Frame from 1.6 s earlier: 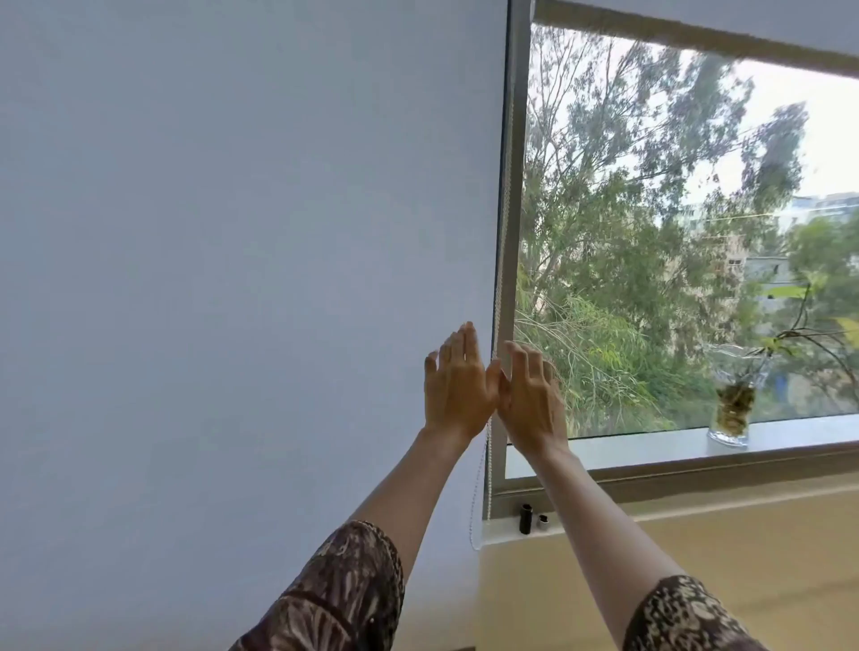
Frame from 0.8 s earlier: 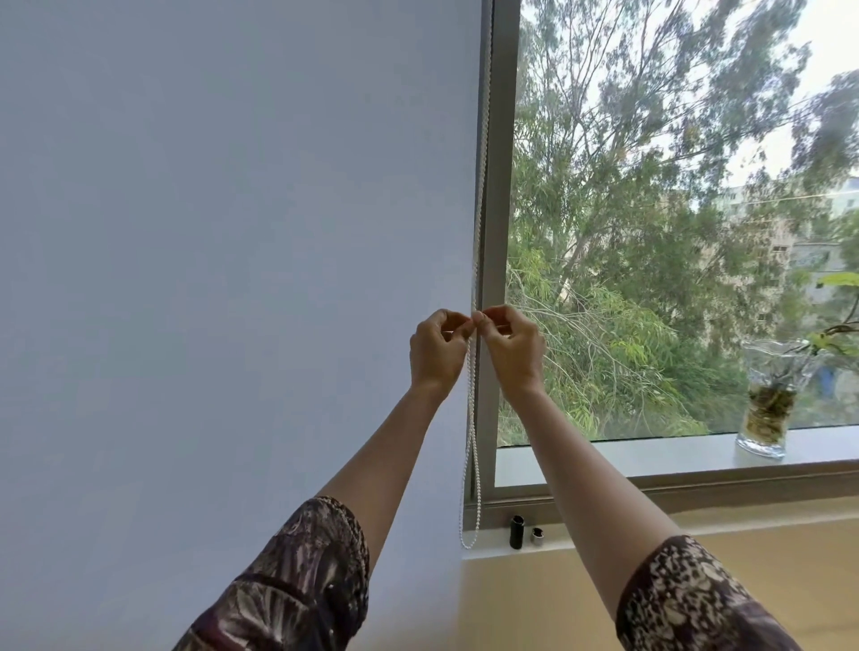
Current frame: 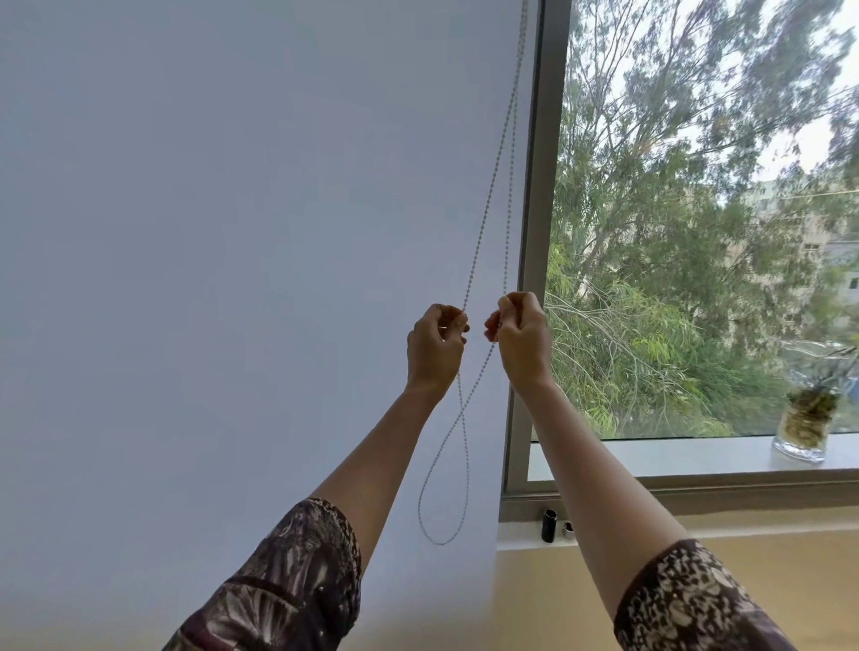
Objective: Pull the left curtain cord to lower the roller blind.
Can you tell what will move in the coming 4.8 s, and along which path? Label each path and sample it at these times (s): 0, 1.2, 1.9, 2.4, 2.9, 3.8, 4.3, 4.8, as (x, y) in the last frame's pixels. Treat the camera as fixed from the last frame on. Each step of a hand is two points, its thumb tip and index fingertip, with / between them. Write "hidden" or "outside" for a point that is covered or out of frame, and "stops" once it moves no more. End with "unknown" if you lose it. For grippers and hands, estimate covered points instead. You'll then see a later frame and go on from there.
white beaded cord loop: (467, 293) (464, 354) (470, 422) (537, 464) (540, 434) (567, 536) (581, 494) (595, 494)
pale blue roller blind: (255, 322) (255, 322) (229, 329) (225, 312) (209, 299) (187, 295) (164, 268) (167, 244)
left hand: (458, 315)/(459, 316) (453, 397)/(463, 395) (409, 510)/(423, 503) (522, 516)/(531, 503) (600, 571)/(586, 546) outside outside (627, 621)/(635, 598)
right hand: (508, 304)/(498, 308) (467, 317)/(466, 304) (485, 425)/(467, 418) (540, 541)/(528, 540) outside (626, 573)/(585, 573) outside outside

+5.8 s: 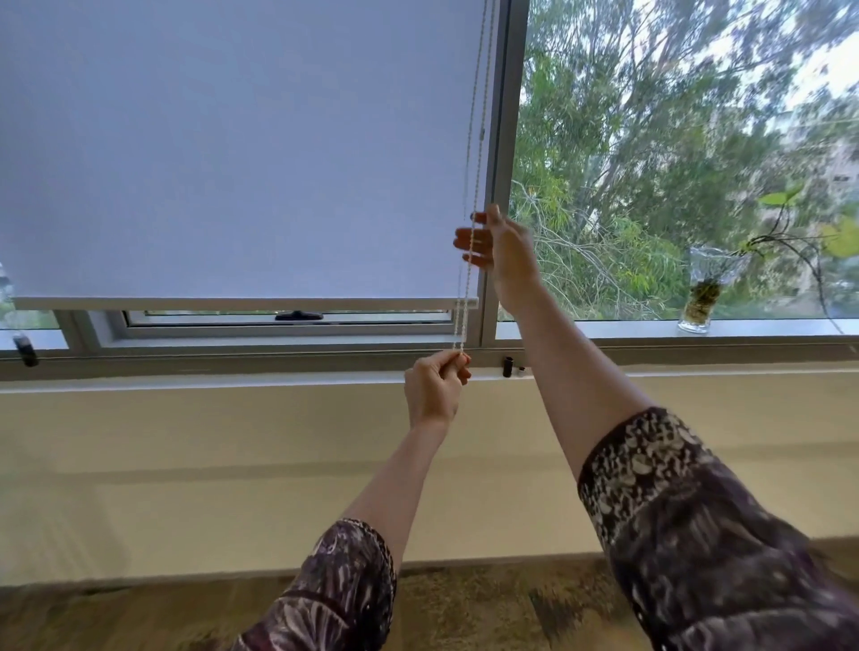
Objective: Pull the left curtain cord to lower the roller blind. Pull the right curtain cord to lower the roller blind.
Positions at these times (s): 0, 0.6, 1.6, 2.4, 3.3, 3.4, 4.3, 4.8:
white beaded cord loop: (470, 248) (484, 219) (481, 219) (486, 215) (494, 199) (494, 199) (505, 167) (504, 177)
pale blue roller blind: (244, 153) (235, 133) (247, 82) (239, 80) (251, 18) (242, 7) outside outside
left hand: (457, 357)/(470, 363) (449, 350)/(447, 344) (478, 270)/(482, 270) (479, 340)/(487, 344) (494, 216)/(500, 216) (492, 222)/(499, 222) (493, 308)/(509, 312) (480, 264)/(502, 248)
right hand: (490, 213)/(468, 223) (485, 221)/(468, 219) (479, 360)/(465, 368) (489, 234)/(474, 234) (488, 337)/(476, 350) (489, 333)/(476, 346) (504, 187)/(485, 191) (496, 277)/(480, 284)

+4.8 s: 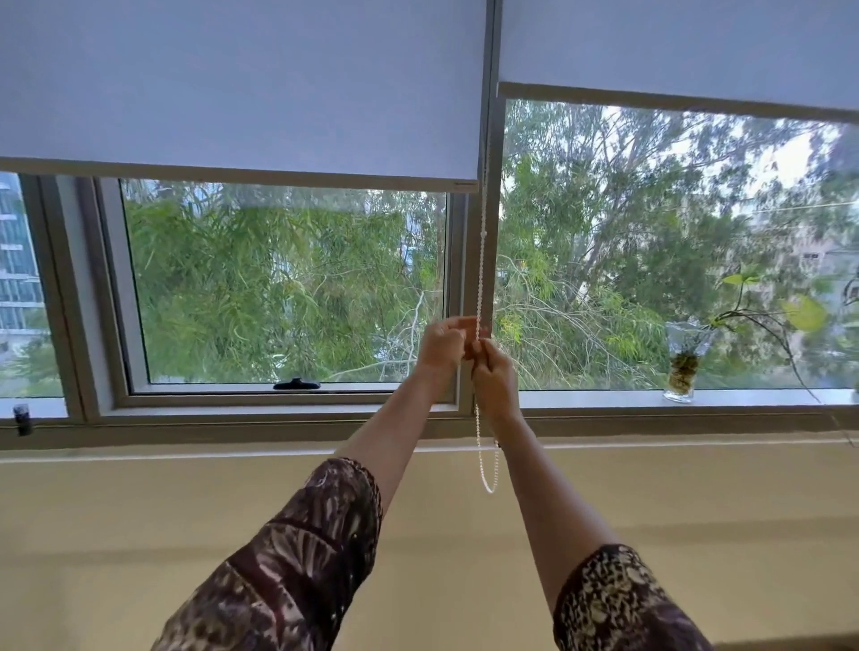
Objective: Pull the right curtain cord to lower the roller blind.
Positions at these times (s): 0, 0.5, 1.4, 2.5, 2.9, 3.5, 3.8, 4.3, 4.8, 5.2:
white beaded cord loop: (481, 268) (480, 273) (491, 262) (494, 277) (487, 275) (488, 291) (494, 254) (481, 245) (478, 260) (481, 277)
pale blue roller blind: (242, 90) (265, 98) (230, 33) (286, 36) (365, 29) outside outside outside hidden hidden
left hand: (463, 340)/(482, 327) (488, 263)/(493, 266) (491, 361)/(510, 369) (498, 259)/(510, 265) (482, 303)/(498, 292) (480, 368)/(496, 368) (493, 391)/(507, 402) (467, 278)/(482, 288) (476, 298)/(493, 282) (475, 343)/(492, 333)
right hand: (477, 351)/(463, 357) (476, 397)/(466, 408) (522, 254)/(497, 267) (487, 404)/(477, 413) (488, 432)/(480, 445) (505, 283)/(489, 298) (500, 271)/(482, 279) (473, 338)/(461, 348) (478, 363)/(465, 378) (498, 290)/(481, 305)

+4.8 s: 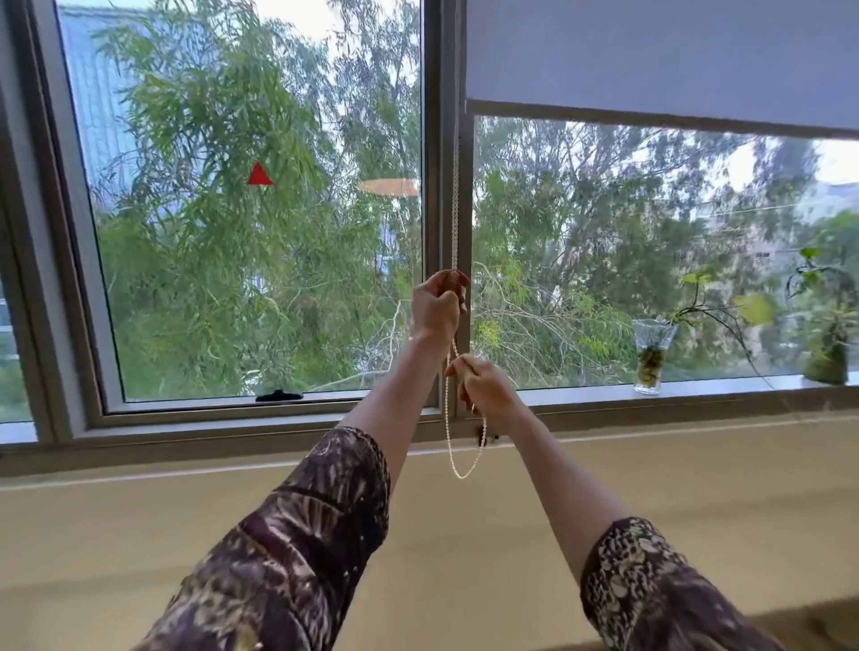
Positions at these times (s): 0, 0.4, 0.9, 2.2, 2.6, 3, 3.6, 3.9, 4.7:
white beaded cord loop: (454, 266) (457, 282) (462, 248) (445, 230) (425, 229) (457, 227) (452, 222) (455, 240) (456, 306)
left hand: (454, 301)/(469, 286) (454, 343)/(470, 333) (455, 358)/(470, 358) (438, 342)/(455, 334) (446, 379)/(467, 373) (428, 284)/(445, 285) (448, 287)/(457, 276) (449, 337)/(462, 323) (453, 411)/(468, 409)
right hand: (458, 362)/(447, 377) (474, 293)/(458, 307) (465, 259)/(447, 261) (465, 323)/(446, 337) (461, 269)/(443, 268) (451, 294)/(435, 295) (452, 361)/(440, 374) (461, 398)/(447, 409) (455, 343)/(447, 356)

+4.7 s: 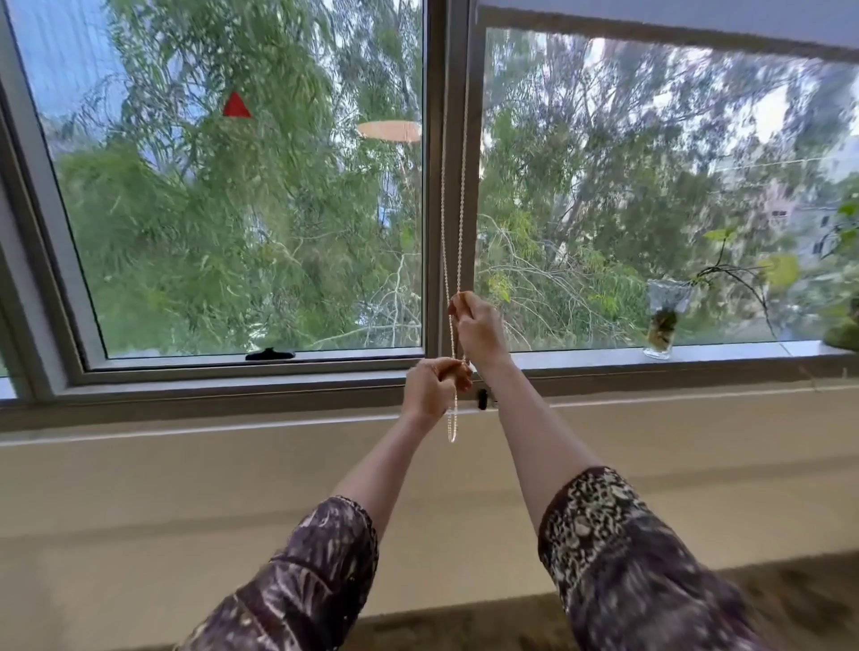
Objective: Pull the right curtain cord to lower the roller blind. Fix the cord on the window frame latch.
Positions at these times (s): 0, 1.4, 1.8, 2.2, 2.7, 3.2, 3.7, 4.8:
white beaded cord loop: (459, 262) (433, 271) (425, 271) (432, 280) (456, 287) (454, 297) (445, 307) (461, 304)
small black and silver cord holder: (496, 402) (496, 402) (496, 402) (496, 402) (496, 402) (496, 402) (497, 404) (455, 386)
left hand: (453, 381)/(470, 379) (417, 348)/(423, 348) (414, 351)/(423, 349) (425, 360)/(430, 360) (436, 377)/(437, 373) (449, 382)/(449, 379) (447, 381)/(447, 377) (449, 393)/(449, 386)
right hand: (457, 304)/(447, 320) (428, 345)/(422, 342) (421, 302)/(414, 307) (428, 303)/(424, 307) (449, 323)/(450, 324) (495, 381)/(495, 380) (497, 407)/(496, 403) (453, 389)/(453, 379)

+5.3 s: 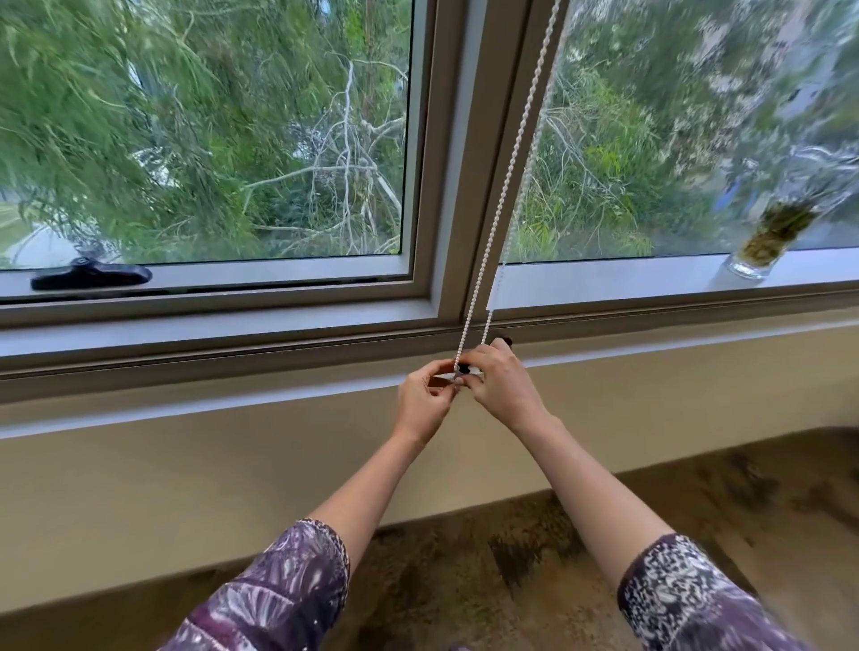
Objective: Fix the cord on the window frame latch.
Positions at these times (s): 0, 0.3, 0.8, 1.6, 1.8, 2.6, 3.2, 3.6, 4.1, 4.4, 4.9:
white beaded cord loop: (505, 195) (506, 193) (512, 200) (535, 200) (543, 199) (578, 197) (553, 202) (528, 203) (499, 209) (484, 208) (480, 207)
small black and silver cord holder: (462, 370) (463, 374) (473, 370) (489, 362) (501, 356) (536, 328) (516, 329) (492, 342) (461, 358) (444, 365) (437, 367)
black cylindrical latch piece: (506, 344) (506, 344) (506, 344) (506, 344) (506, 344) (502, 347) (495, 350) (470, 354) (438, 370) (422, 377) (415, 378)
left hand: (457, 384)/(460, 365) (466, 382)/(465, 364) (471, 382)/(472, 368) (489, 375)/(491, 358) (501, 370)/(500, 355) (511, 354)/(504, 345) (506, 357)/(502, 346) (483, 362)/(476, 346) (450, 377)/(445, 359) (431, 383)/(430, 365) (423, 386)/(429, 371)
right hand: (462, 374)/(458, 361) (467, 376)/(461, 363) (474, 374)/(476, 369) (484, 371)/(485, 356) (496, 363)/(497, 353) (530, 337)/(529, 330) (514, 338)/(510, 326) (491, 350)/(490, 339) (458, 369)/(457, 356) (442, 376)/(441, 362) (433, 379)/(431, 365)

